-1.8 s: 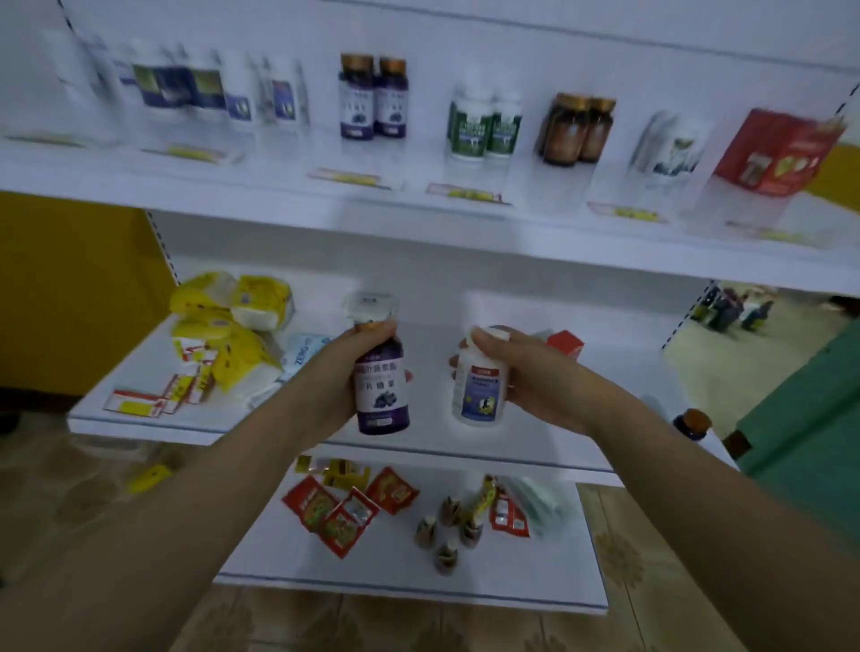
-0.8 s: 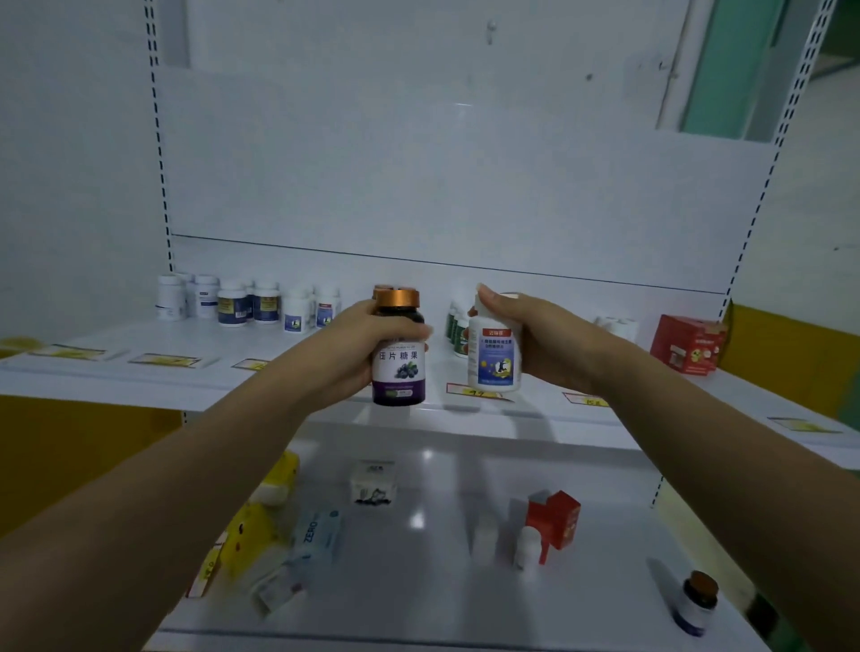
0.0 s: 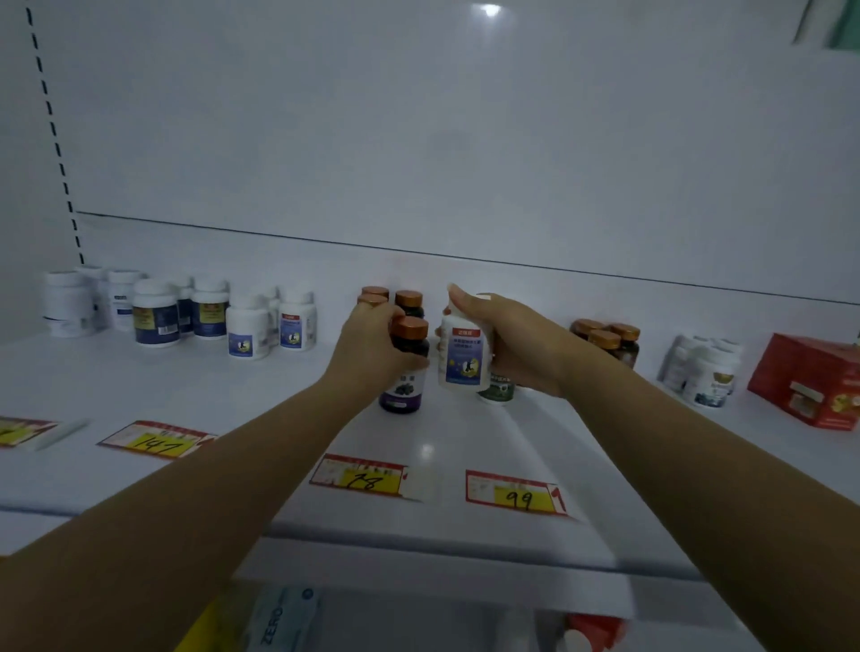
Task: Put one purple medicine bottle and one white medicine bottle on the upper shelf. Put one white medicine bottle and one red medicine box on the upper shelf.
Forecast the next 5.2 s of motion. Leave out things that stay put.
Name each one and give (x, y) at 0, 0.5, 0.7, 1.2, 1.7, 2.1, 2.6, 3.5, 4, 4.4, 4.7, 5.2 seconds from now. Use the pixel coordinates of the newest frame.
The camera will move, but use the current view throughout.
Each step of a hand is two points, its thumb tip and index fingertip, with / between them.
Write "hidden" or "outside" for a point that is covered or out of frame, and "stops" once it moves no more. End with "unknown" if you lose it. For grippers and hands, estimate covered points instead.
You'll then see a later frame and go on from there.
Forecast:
purple bottle with orange cap: (406, 367) (408, 345) (407, 335) stops
white bottle with blue and red label: (466, 345) (454, 330) (453, 330) (430, 335) (275, 359) (288, 336) (284, 331) stops
white bottle with blue and red label: (554, 638) (554, 638) (554, 638) (554, 638) (554, 638) (554, 638) (554, 638) (554, 638) (554, 638) (554, 638) (554, 638) outside
left hand: (431, 354)/(412, 327) (420, 333)/(399, 288) (419, 328)/(393, 275) (363, 330)/(347, 301) (227, 362)/(221, 340) (195, 369)/(195, 349) (205, 361)/(205, 348) (482, 581)/(451, 528) outside outside outside/(564, 651) outside/(558, 650)
right hand: (444, 291)/(439, 326) (438, 281)/(430, 307) (437, 279)/(427, 306) (403, 282)/(389, 310) (247, 334)/(268, 325) (259, 322)/(294, 311) (261, 317)/(304, 306) (608, 580)/(621, 494) outside outside outside/(615, 615) (605, 649)/(574, 599)

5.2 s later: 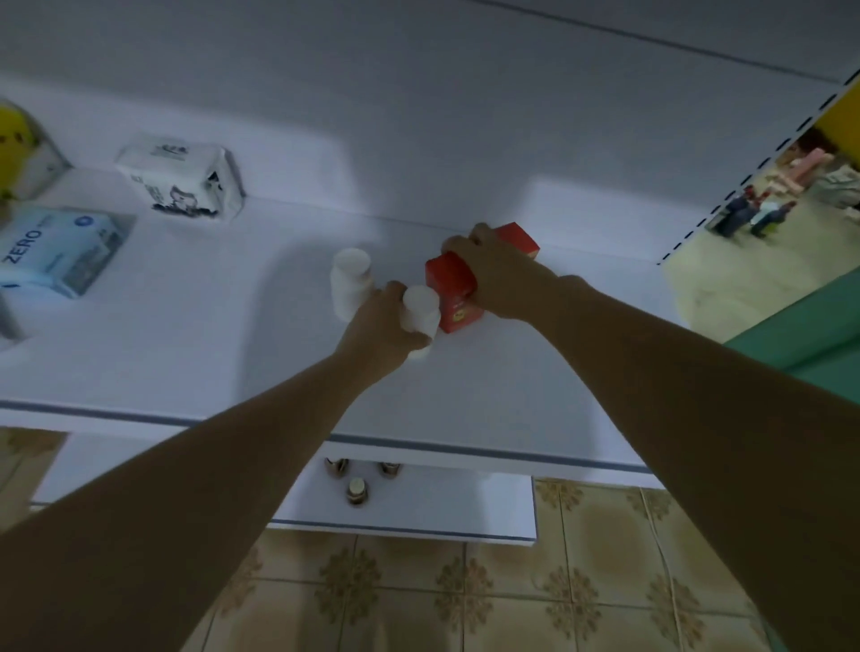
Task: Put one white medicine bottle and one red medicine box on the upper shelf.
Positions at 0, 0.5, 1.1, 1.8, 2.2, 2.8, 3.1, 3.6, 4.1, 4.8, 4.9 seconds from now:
white bottle with blue and red label: (419, 319) (359, 340) hidden outside outside outside outside outside hidden hidden hidden
red medicine box: (454, 290) (458, 363) hidden outside outside outside outside outside stops
left hand: (428, 335)/(409, 298) (395, 335)/(391, 285) unknown
right hand: (464, 297)/(443, 247) (466, 364)/(461, 295) unknown

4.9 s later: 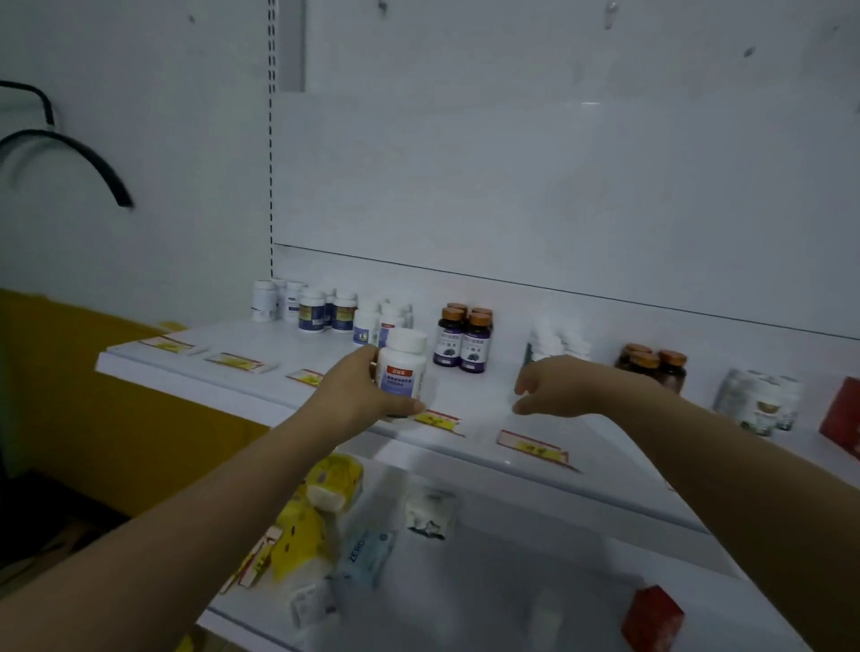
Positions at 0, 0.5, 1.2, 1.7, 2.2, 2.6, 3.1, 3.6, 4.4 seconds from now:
white bottle with blue and red label: (400, 370) (349, 329) (360, 326) stops
white bottle with blue and red label: (546, 621) (546, 621) (546, 621) (546, 621) (546, 621) (546, 621) (546, 621) (546, 613) outside
red medicine box: (652, 620) (652, 620) (652, 620) (652, 620) (652, 620) (652, 620) (652, 620) (647, 622) outside
left hand: (427, 406)/(404, 366) (361, 356)/(346, 334) (366, 354)/(362, 341) (344, 356)/(337, 347) (424, 544)/(413, 515) outside outside/(536, 601) (562, 629)/(532, 597) outside
right hand: (510, 401)/(522, 394) (402, 360)/(412, 352) (398, 365)/(415, 365) (386, 364)/(411, 363) (511, 566)/(539, 539) outside outside (666, 633)/(650, 582) outside

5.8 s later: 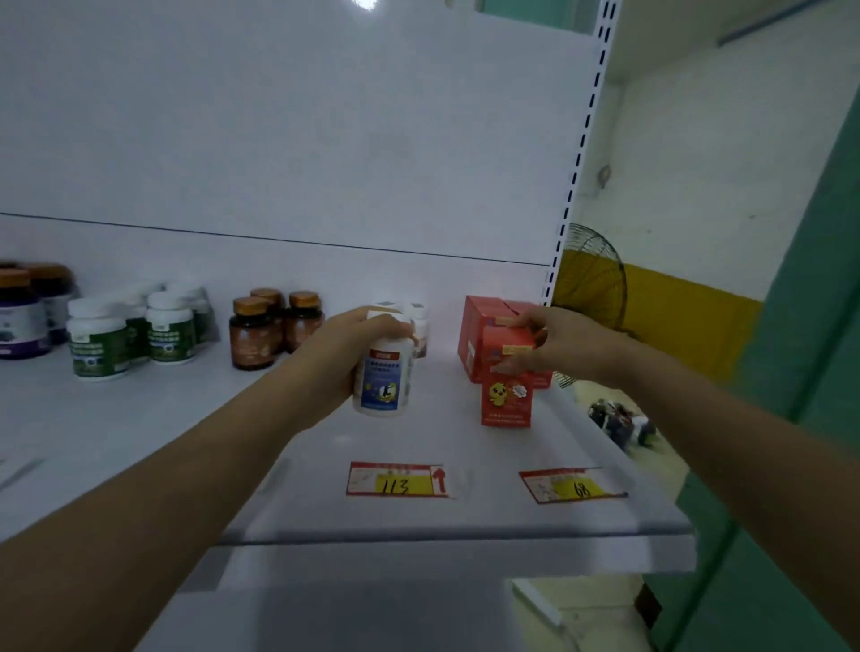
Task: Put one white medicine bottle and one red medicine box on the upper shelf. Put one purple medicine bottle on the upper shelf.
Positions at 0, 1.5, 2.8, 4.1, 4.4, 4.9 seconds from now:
white bottle with blue and red label: (386, 366) outside outside outside stops
red medicine box: (507, 376) hidden hidden (502, 358) stops
left hand: (411, 328)/(413, 330) outside outside outside outside outside
right hand: (494, 367)/(499, 331) (173, 391)/(226, 367) outside outside unknown

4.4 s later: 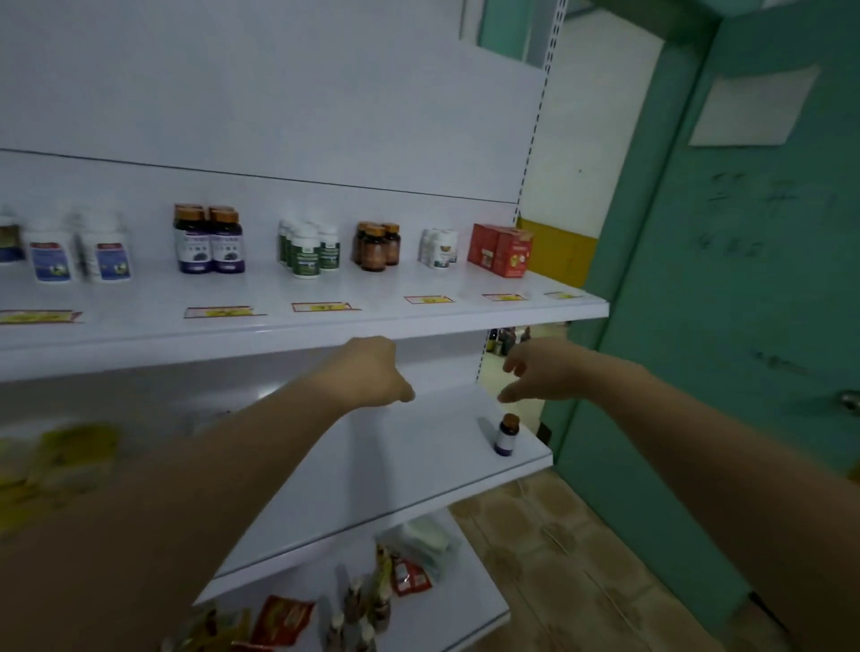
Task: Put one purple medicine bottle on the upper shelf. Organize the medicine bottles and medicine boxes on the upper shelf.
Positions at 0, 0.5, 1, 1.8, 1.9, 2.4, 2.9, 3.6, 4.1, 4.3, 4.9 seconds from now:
purple bottle with orange cap: (507, 434) (507, 434) (507, 434) (493, 417) (497, 409) (513, 325) (408, 280) (219, 254) (196, 251) stops
left hand: (416, 390)/(394, 358) (532, 439)/(504, 422) (475, 467)/(454, 454) (453, 452)/(429, 438) (452, 446)/(424, 429) (438, 390)/(398, 366) (308, 361)/(263, 324) (125, 281)/(90, 254) (71, 268)/(52, 251) (43, 260)/(24, 237) outside
right hand: (493, 396)/(503, 369) (608, 443)/(602, 416) (527, 442)/(528, 411) (487, 427)/(481, 407) (491, 421)/(482, 398) (506, 326)/(491, 301) (402, 249)/(386, 246) (198, 234)/(206, 231) (171, 239)/(194, 232) (171, 239)/(199, 229) (53, 176)/(104, 146)

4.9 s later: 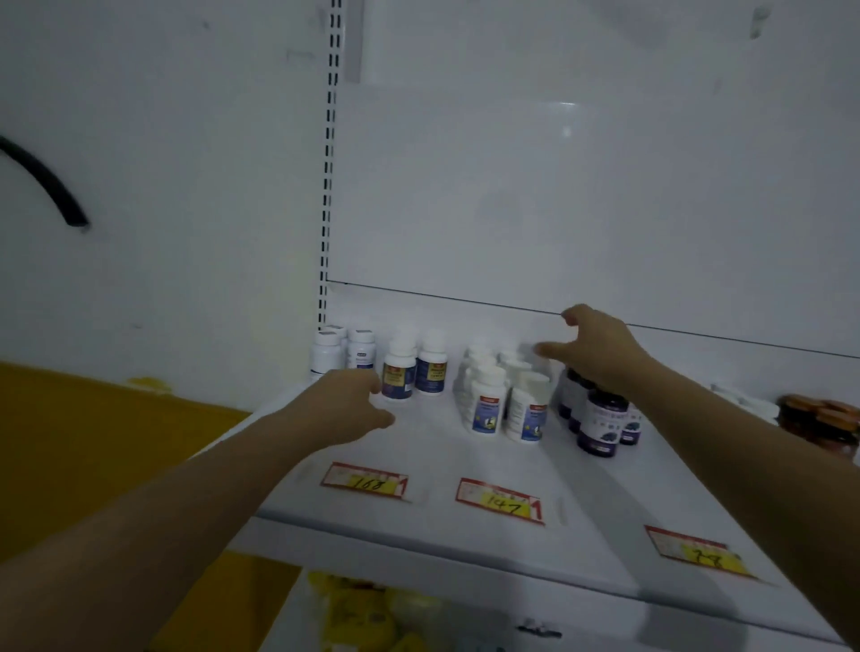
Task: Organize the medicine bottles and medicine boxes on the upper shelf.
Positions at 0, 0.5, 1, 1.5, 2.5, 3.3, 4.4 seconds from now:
left hand: (399, 413)/(384, 382) (279, 391)/(261, 361) (329, 389)/(332, 355) (330, 386)/(338, 361) (358, 369)/(359, 341) (406, 389)/(394, 382) (409, 393)/(384, 369)
right hand: (530, 345)/(564, 311) (338, 358)/(340, 349) (351, 369)/(364, 365) (346, 371)/(350, 373) (407, 366)/(412, 371) (425, 386)/(431, 387) (420, 385)/(446, 380)

